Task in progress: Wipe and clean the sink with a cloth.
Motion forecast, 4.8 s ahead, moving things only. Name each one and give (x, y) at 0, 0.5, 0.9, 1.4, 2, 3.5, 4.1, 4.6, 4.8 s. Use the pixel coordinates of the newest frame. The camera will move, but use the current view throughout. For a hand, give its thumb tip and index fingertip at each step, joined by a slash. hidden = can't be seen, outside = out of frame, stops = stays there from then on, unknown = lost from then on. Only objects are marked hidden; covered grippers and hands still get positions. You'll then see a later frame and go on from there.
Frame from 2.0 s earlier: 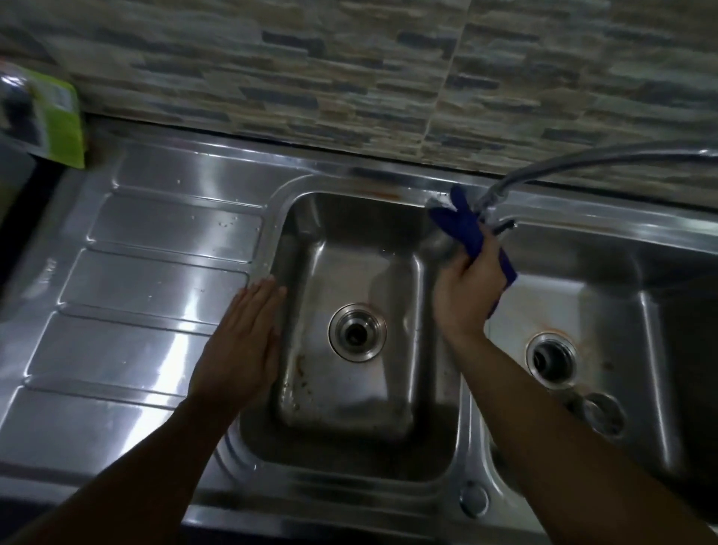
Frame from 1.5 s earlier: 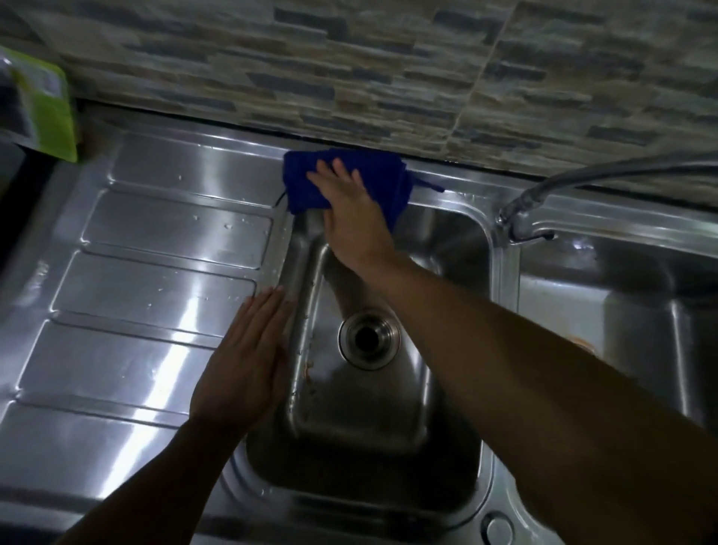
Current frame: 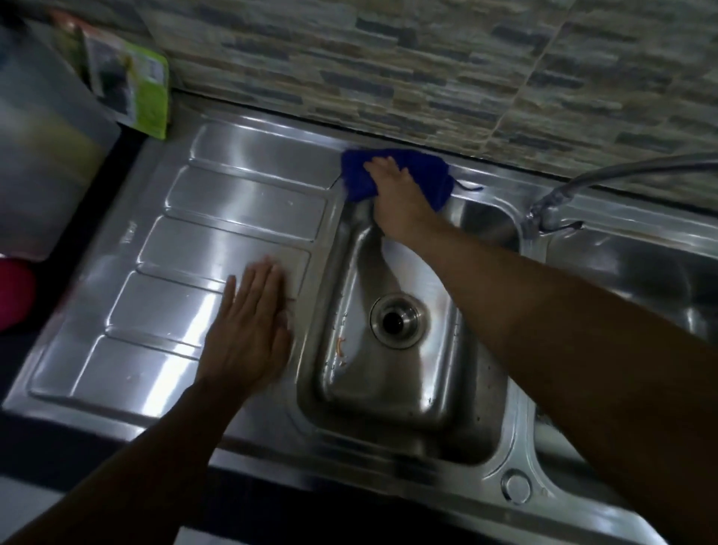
blue cloth: (402, 178) (291, 324) (303, 298) (463, 481) (472, 471) (420, 256) (353, 284) (394, 397) (375, 390)
left hand: (285, 313)/(275, 270) (245, 329)/(245, 291) (243, 331)/(245, 293) (295, 366)/(285, 320) (303, 362)/(287, 316) (324, 265)/(324, 231) stops
right hand: (388, 203)/(371, 158) (319, 361)/(296, 316) (329, 327)/(306, 291) (474, 520)/(457, 493) (479, 510)/(464, 490) (410, 282)/(422, 254) (337, 312)/(350, 283) (403, 394)/(392, 392) (386, 403)/(362, 391)

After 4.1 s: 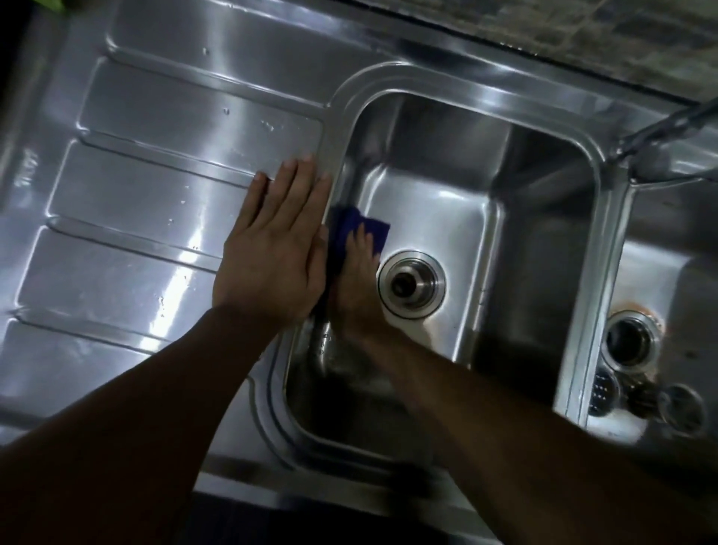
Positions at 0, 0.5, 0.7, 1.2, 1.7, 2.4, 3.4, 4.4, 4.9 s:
blue cloth: (357, 239) (404, 376) (383, 370) (440, 200) (453, 351) (347, 254) (468, 267) (459, 204) (452, 410)
right hand: (337, 273)/(353, 237) (415, 375)/(401, 368) (395, 386)/(367, 370) (434, 229)/(445, 197) (433, 370)/(447, 355) (346, 281)/(353, 246) (458, 276)/(454, 263) (462, 234)/(463, 204) (443, 383)/(432, 360)

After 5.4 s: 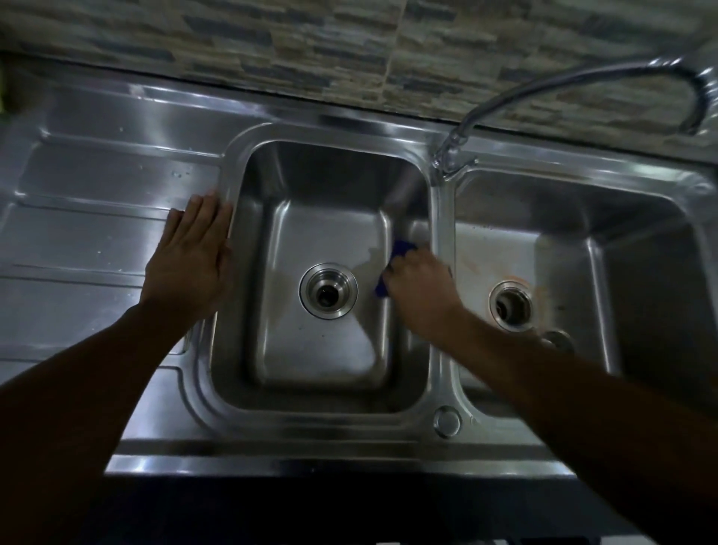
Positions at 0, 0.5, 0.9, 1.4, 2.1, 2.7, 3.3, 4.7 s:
blue cloth: (397, 263) (431, 261) (458, 364) (465, 239) (532, 172) (531, 170) (622, 182) (703, 235)
left hand: (226, 242)/(223, 205) (410, 377)/(406, 339) (441, 388)/(434, 357) (433, 334)/(429, 309) (475, 239)/(473, 204) (478, 236)/(475, 205) (477, 237)/(472, 208) (662, 444)/(627, 405)
right hand: (403, 293)/(397, 280) (433, 287)/(442, 247) (478, 381)/(461, 344) (480, 237)/(470, 209) (547, 216)/(543, 167) (523, 206)/(533, 159) (616, 216)/(632, 176) (687, 257)/(706, 221)

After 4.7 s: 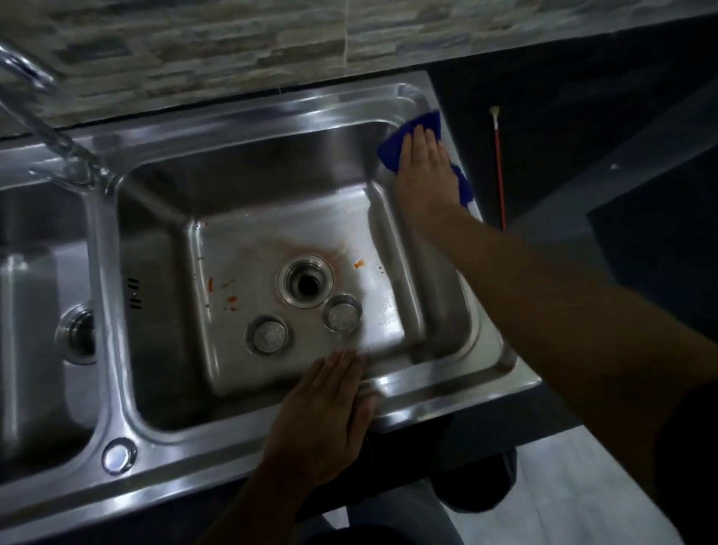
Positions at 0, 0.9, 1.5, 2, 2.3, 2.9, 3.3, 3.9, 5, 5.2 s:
blue cloth: (418, 149) (345, 359) (273, 388) (204, 336) (289, 234) (207, 235) (365, 200) (231, 271) (262, 172) (211, 190)
left hand: (369, 400)/(357, 364) (226, 403)/(223, 368) (127, 426)/(116, 364) (101, 321)/(98, 281) (118, 254)/(114, 222) (119, 253)/(114, 223) (129, 263)/(114, 222) (125, 259)/(116, 221) (128, 258)/(119, 222) (127, 257)/(122, 223)
right hand: (414, 179)/(417, 134) (350, 377)/(346, 349) (277, 396)/(274, 375) (202, 304)/(197, 313) (292, 213)/(296, 215) (214, 272)/(197, 237) (352, 221)/(367, 195) (246, 296)/(211, 281) (260, 183)/(277, 165) (201, 229)/(190, 203)

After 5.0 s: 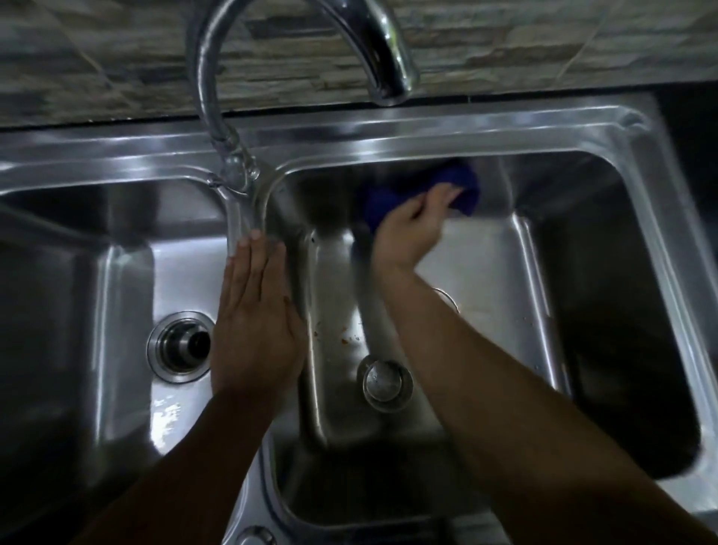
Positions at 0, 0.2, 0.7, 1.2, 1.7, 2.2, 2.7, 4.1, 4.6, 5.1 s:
blue cloth: (422, 194) (353, 207) (477, 232) (429, 247) (521, 320) (516, 320) (514, 318) (523, 319) (520, 316) (518, 315)
metal drain strainer basket: (476, 368) (476, 368) (476, 368) (476, 368) (476, 368) (463, 297) (472, 243) stops
metal drain strainer basket: (385, 383) (385, 383) (385, 383) (385, 383) (385, 383) hidden hidden (395, 325) (382, 251) (378, 253)
left hand: (278, 290)/(270, 243) (279, 290)/(272, 244) (277, 294)/(270, 246) (290, 297)/(277, 248) (487, 394)/(477, 320) (480, 320)/(462, 270) (488, 265)/(463, 213) (420, 354)/(396, 308) (409, 265)/(370, 227) (393, 264)/(353, 233)
right hand: (419, 209)/(439, 188) (334, 251)/(325, 219) (468, 258)/(464, 234) (438, 277)/(424, 240) (528, 348)/(505, 309) (521, 337)/(510, 298) (507, 326)/(501, 307) (517, 345)/(505, 310) (509, 344)/(505, 311) (518, 342)/(508, 301)

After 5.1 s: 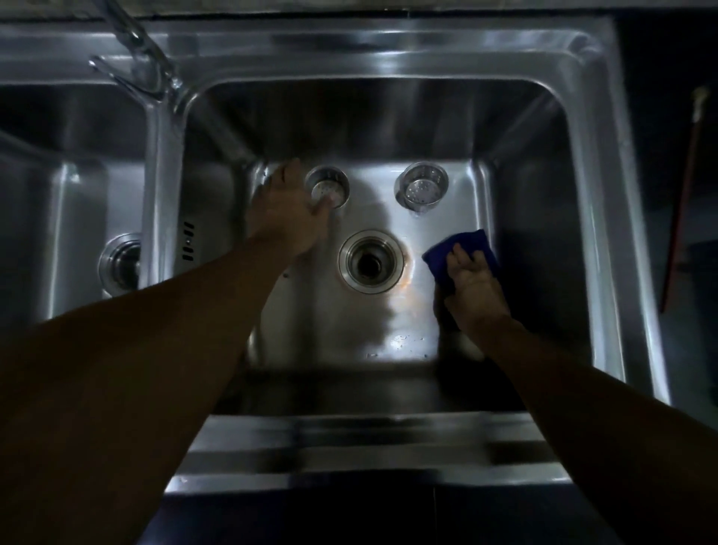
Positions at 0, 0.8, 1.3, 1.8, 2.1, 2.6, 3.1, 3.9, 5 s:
blue cloth: (460, 262) (415, 248) (345, 282) (285, 294) (305, 277) (296, 339) (327, 328) (465, 303) hidden
left hand: (329, 196)/(294, 163) (196, 223)/(181, 171) (187, 220)/(173, 172) stops
right hand: (456, 288)/(453, 248) (398, 264)/(408, 231) (348, 315)/(329, 279) (289, 325)/(265, 309) (315, 304)/(287, 281) (308, 357)/(285, 356) (333, 356)/(308, 345) (472, 343)/(461, 290) unknown

